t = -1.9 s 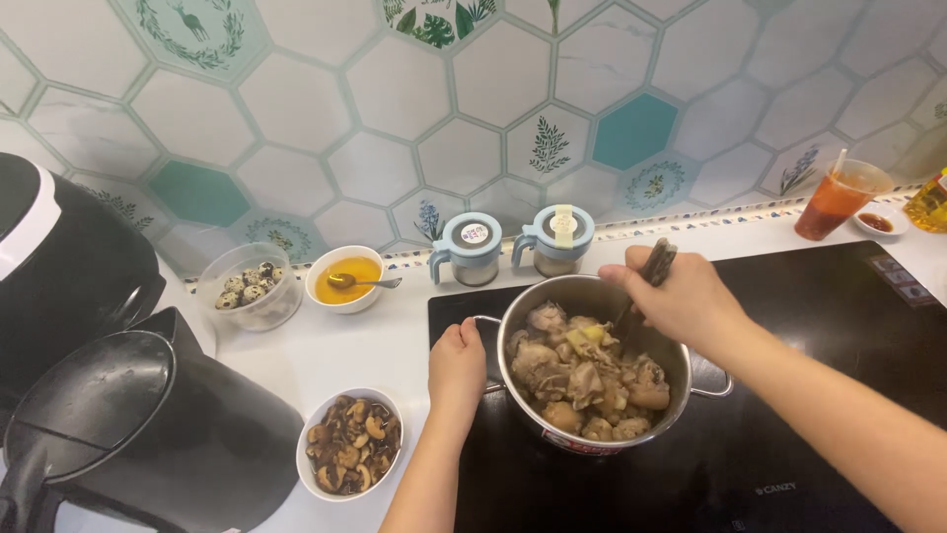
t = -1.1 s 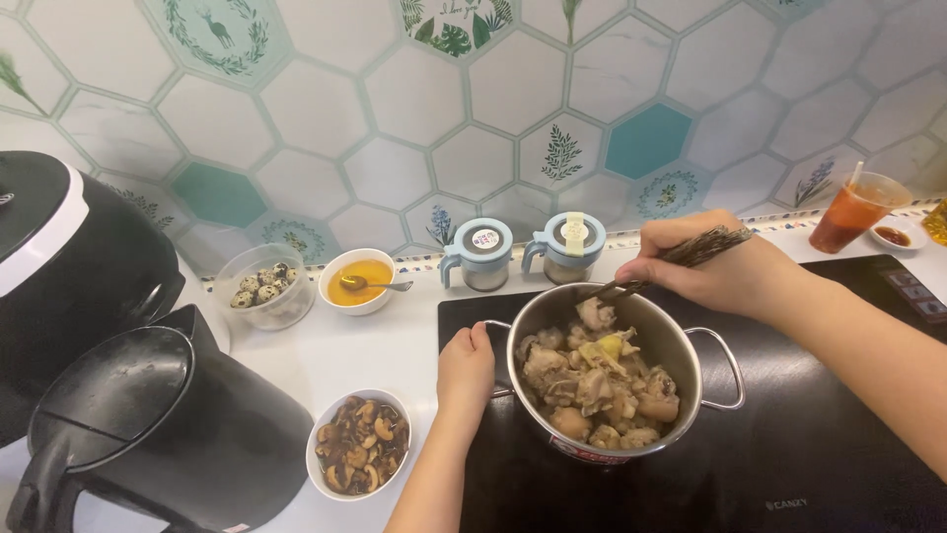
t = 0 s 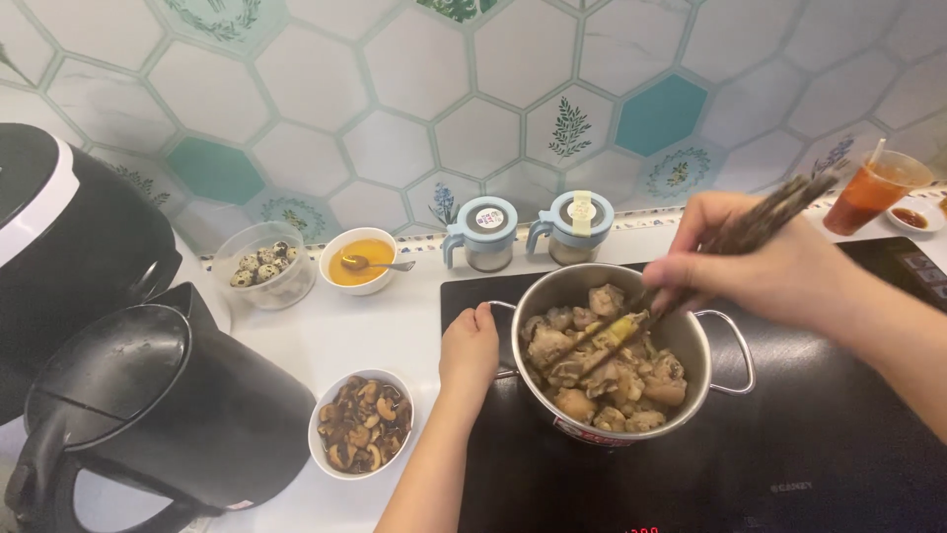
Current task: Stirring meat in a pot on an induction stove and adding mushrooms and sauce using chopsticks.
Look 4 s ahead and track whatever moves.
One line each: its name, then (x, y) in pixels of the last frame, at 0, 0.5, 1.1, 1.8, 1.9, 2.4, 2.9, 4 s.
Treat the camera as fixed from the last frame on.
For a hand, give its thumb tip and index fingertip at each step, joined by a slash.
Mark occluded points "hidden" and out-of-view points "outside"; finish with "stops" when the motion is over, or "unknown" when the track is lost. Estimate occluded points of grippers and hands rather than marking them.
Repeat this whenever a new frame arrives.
dark wooden chopsticks: (688, 274) (609, 381) (678, 351) (711, 307) (726, 277) (725, 289) (680, 417) (701, 285)
right hand: (657, 263)/(680, 269) (568, 388)/(598, 386) (629, 359)/(652, 361) (648, 308)/(678, 312) (658, 277)/(688, 286) (691, 294)/(705, 296) (620, 436)/(661, 419) (656, 270)/(688, 286)

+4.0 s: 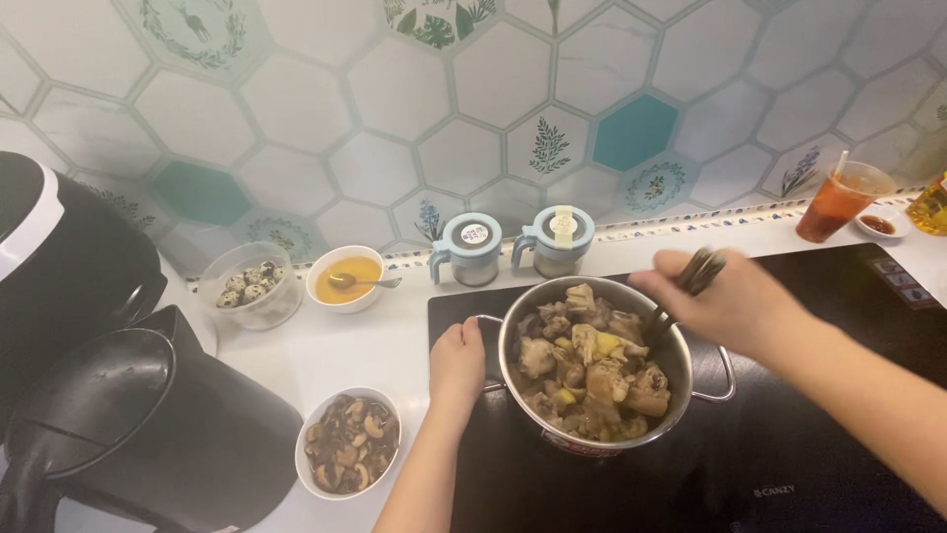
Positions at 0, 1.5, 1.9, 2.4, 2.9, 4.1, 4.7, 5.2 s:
dark wooden chopsticks: (681, 293) (657, 256) (674, 260) (610, 312) (635, 361) (700, 309) (643, 377) (684, 374)
right hand: (637, 279)/(668, 294) (615, 266)/(633, 270) (628, 259)/(667, 271) (580, 320)/(587, 322) (588, 384)/(620, 373) (671, 334)/(684, 322) (605, 403)/(644, 383) (655, 418)/(672, 403)

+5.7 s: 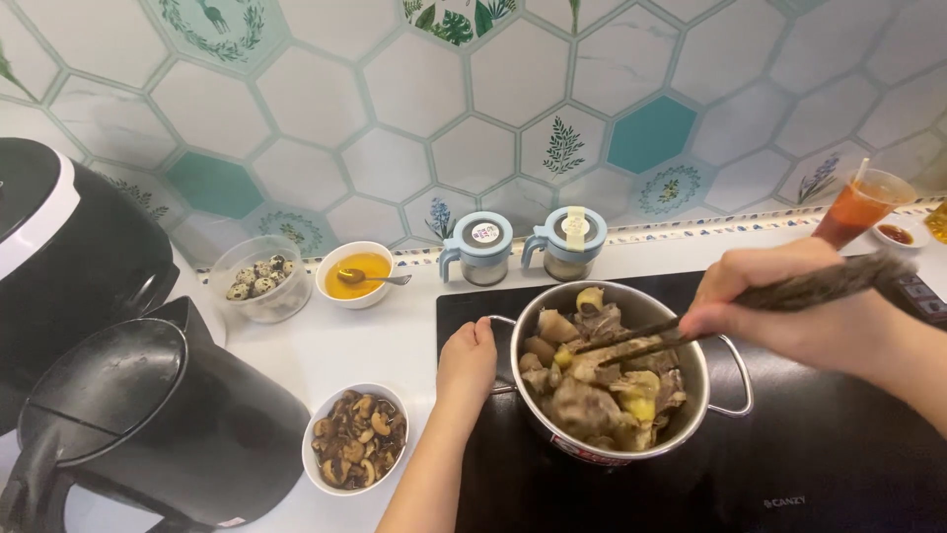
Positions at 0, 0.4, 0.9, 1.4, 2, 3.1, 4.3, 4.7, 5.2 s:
dark wooden chopsticks: (732, 314) (678, 299) (728, 243) (692, 288) (691, 308) (687, 374) (735, 308) (721, 286) (708, 279)
left hand: (483, 317)/(485, 344) (479, 317)/(482, 349) (484, 316)/(484, 348) (481, 317)/(482, 349) (478, 321)/(480, 353) (479, 322)/(483, 349) (475, 323)/(482, 347) (463, 378)/(468, 384) (345, 474)/(356, 467)
right hand: (688, 345)/(700, 333) (630, 285)/(658, 309) (677, 220)/(711, 258) (644, 295)/(702, 292) (642, 305)/(666, 323) (652, 385)/(667, 380) (723, 260)/(720, 293) (733, 240)/(717, 276) (723, 238)/(709, 269)

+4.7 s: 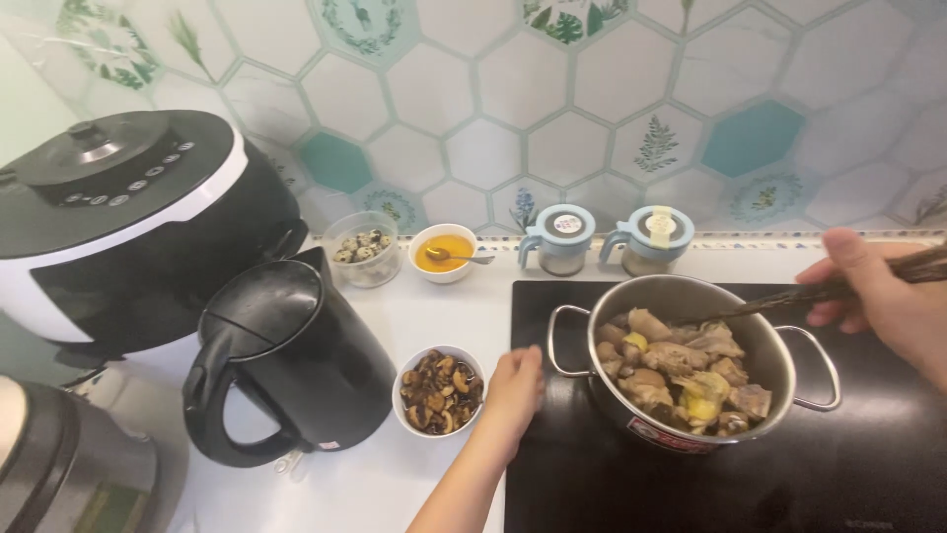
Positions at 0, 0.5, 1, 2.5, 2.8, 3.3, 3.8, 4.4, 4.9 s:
dark wooden chopsticks: (817, 292) (802, 283) (900, 300) (788, 425) (809, 435) (871, 428) outside (797, 411) (867, 401)
white mushroom soaking bowl: (440, 391) (441, 395) (523, 311) (667, 324) (664, 328) (663, 332) (661, 328) (660, 331) (654, 331)
sliced brown mushrooms: (441, 392) (443, 395) (522, 313) (683, 311) (686, 310) (681, 321) (658, 326) (671, 316) (693, 307)
left hand: (534, 351)/(536, 359) (418, 421)/(427, 418) (483, 335)/(488, 332) (622, 333)/(604, 325) (621, 339)/(600, 328) (619, 342)/(600, 330) (615, 337)/(596, 328) stops
right hand: (836, 244)/(813, 281) (824, 240)/(805, 273) (890, 263)/(868, 265) (739, 437)/(763, 411) (750, 434)/(777, 413) (801, 421)/(832, 407) (863, 406)/(880, 390) (751, 421)/(770, 397) (811, 399)/(835, 382)

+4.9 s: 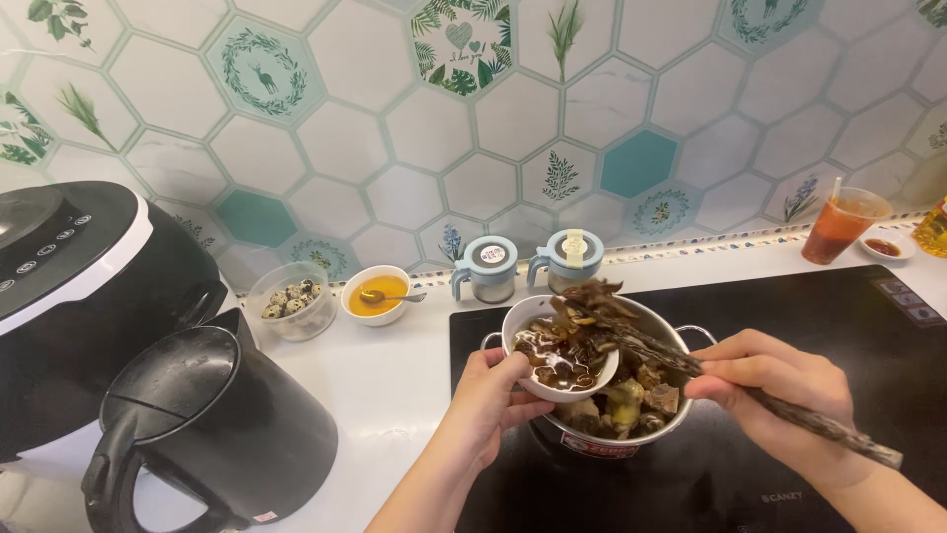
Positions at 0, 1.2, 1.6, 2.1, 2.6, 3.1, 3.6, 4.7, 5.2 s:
dark wooden chopsticks: (732, 385) (716, 377) (767, 344) (690, 368) (769, 343) (711, 368) (770, 344) (775, 343) (746, 352)
sliced brown mushrooms: (589, 321) (592, 332) (628, 351) stops
left hand: (527, 360)/(516, 352) (525, 356)/(516, 351) (521, 357)/(509, 349) (525, 358)/(516, 350) (520, 349)/(510, 344) (525, 351)/(522, 345) (526, 346)/(523, 345) (523, 342)/(517, 339) (517, 340)/(512, 339)
right hand: (692, 391)/(707, 373) (687, 378)/(694, 372) (761, 330)/(766, 336) (668, 371)/(671, 366) (771, 322)/(774, 338) (690, 358)/(689, 363) (760, 330)/(763, 338) (748, 321)/(742, 329) (710, 336)/(714, 337)

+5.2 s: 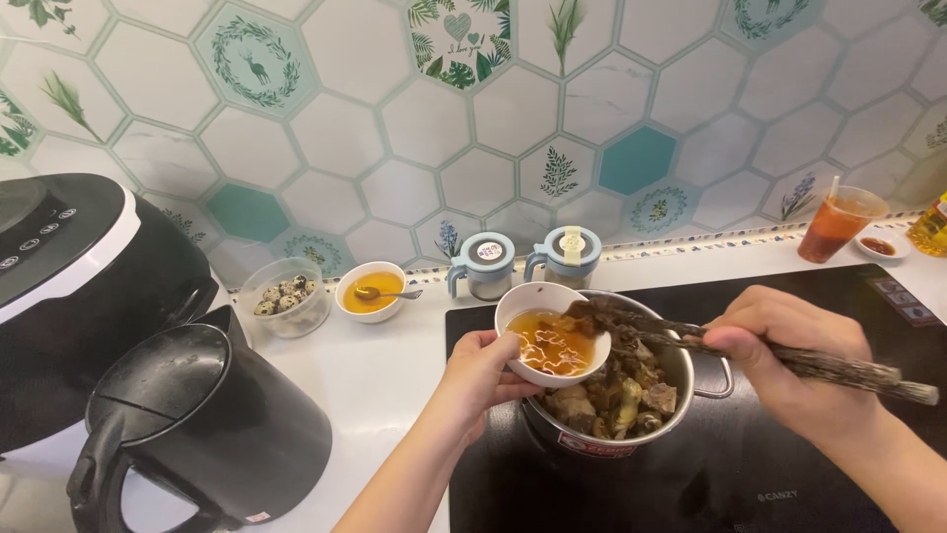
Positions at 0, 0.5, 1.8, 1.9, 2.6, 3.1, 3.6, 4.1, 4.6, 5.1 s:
dark wooden chopsticks: (747, 349) (701, 377) (728, 362) (742, 360) (699, 341) (721, 302) (729, 284) (694, 343) (706, 388) (683, 373)
white mushroom soaking bowl: (552, 333) (557, 336) (559, 334) (559, 335) (452, 324) (384, 377) (372, 394) stops
sliced brown mushrooms: (626, 351) (626, 351) (626, 351) (626, 351) (626, 351) (626, 351) (626, 351) (626, 351) (569, 358) (567, 357)
left hand: (515, 338)/(510, 337) (518, 344)/(511, 340) (523, 339)/(516, 338) (522, 337)/(517, 339) (418, 345)/(435, 340) (360, 407)/(373, 403) (350, 421)/(365, 417) (484, 336)/(478, 335) (488, 335)/(485, 342) (484, 334)/(485, 346)
right hand: (711, 334)/(715, 335) (670, 370)/(674, 370) (688, 354)/(694, 351) (696, 348)/(706, 345) (659, 327)/(655, 333) (708, 264)/(694, 278) (705, 270)/(708, 270) (650, 341)/(667, 347) (670, 393)/(673, 389) (657, 390)/(664, 383)

